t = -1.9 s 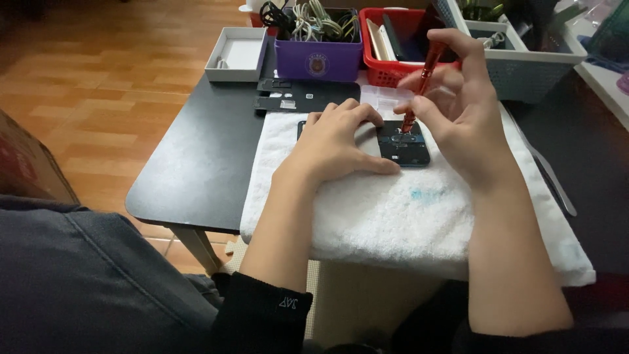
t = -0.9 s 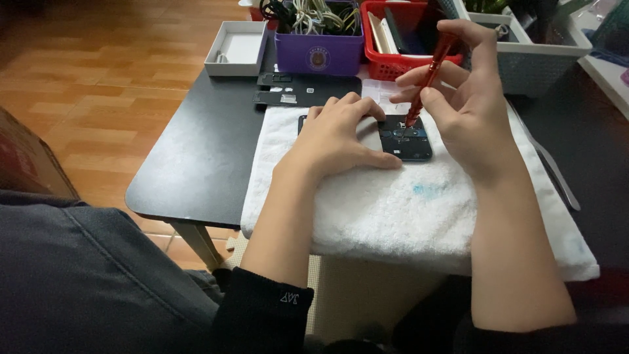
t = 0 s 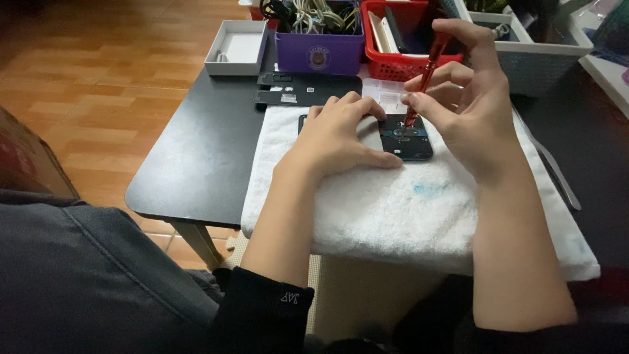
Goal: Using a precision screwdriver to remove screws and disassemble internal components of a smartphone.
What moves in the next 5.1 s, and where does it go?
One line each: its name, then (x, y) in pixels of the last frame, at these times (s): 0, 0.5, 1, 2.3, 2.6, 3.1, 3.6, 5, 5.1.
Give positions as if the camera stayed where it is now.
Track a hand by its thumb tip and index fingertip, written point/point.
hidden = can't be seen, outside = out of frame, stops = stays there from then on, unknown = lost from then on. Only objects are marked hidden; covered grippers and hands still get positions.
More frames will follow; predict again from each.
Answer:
right hand: (405, 100)/(437, 26) (404, 95)/(438, 29) (422, 97)/(436, 27) (407, 90)/(436, 24) (407, 94)/(435, 23) (399, 94)/(429, 25) (406, 90)/(446, 14) (414, 86)/(447, 24) (416, 86)/(443, 22)

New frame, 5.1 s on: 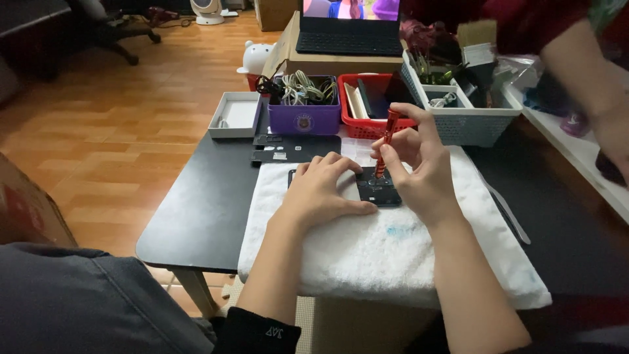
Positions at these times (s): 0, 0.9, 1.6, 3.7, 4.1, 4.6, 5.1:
red precision screwdriver: (386, 145) (384, 145) (386, 147) (385, 146) (378, 150) (381, 159) (392, 139)
left hand: (374, 212)/(360, 173) (373, 212)/(362, 173) (374, 212)/(361, 173) (367, 177)/(361, 160) (374, 115)/(379, 87) (346, 128)/(368, 111) (380, 180)/(460, 154)
right hand: (378, 149)/(392, 105) (376, 151)/(393, 105) (369, 150)/(395, 106) (370, 150)/(387, 110) (365, 158)/(379, 111) (369, 167)/(383, 119) (380, 147)/(395, 98)

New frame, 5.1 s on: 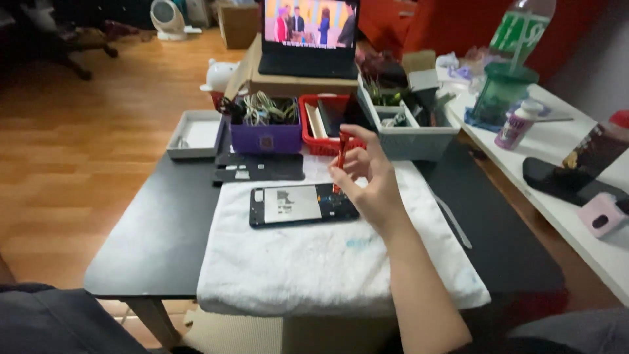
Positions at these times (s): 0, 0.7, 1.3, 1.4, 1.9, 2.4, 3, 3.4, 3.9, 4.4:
red precision screwdriver: (340, 163) (349, 167) (343, 171) (341, 172) (342, 171) (346, 171) (340, 171) (341, 172) (346, 167) (334, 175)
left hand: (311, 205)/(376, 181) (329, 272)/(358, 226) (328, 235)/(306, 192) stops
right hand: (329, 171)/(341, 127) (334, 171)/(351, 141) (337, 168)/(346, 135) (333, 170)/(345, 134) (335, 173)/(347, 136) (333, 172)/(353, 138) (336, 171)/(340, 134) (332, 176)/(341, 137) (342, 169)/(353, 132) (329, 179)/(335, 141)

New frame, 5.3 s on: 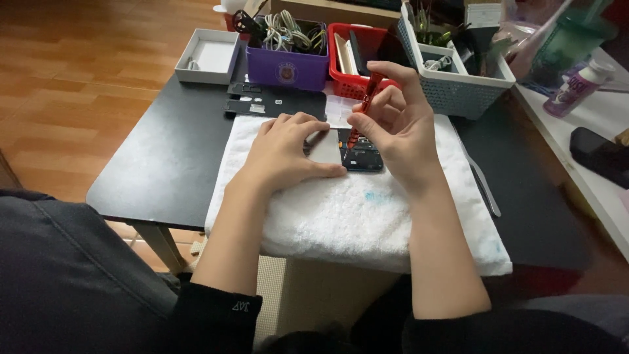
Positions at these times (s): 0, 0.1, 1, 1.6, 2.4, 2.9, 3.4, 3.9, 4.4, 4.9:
right hand: (346, 119)/(370, 69) (348, 119)/(369, 66) (348, 116)/(370, 64) (347, 117)/(368, 65) (347, 117)/(372, 64) (362, 116)/(372, 60) (354, 117)/(369, 61) stops

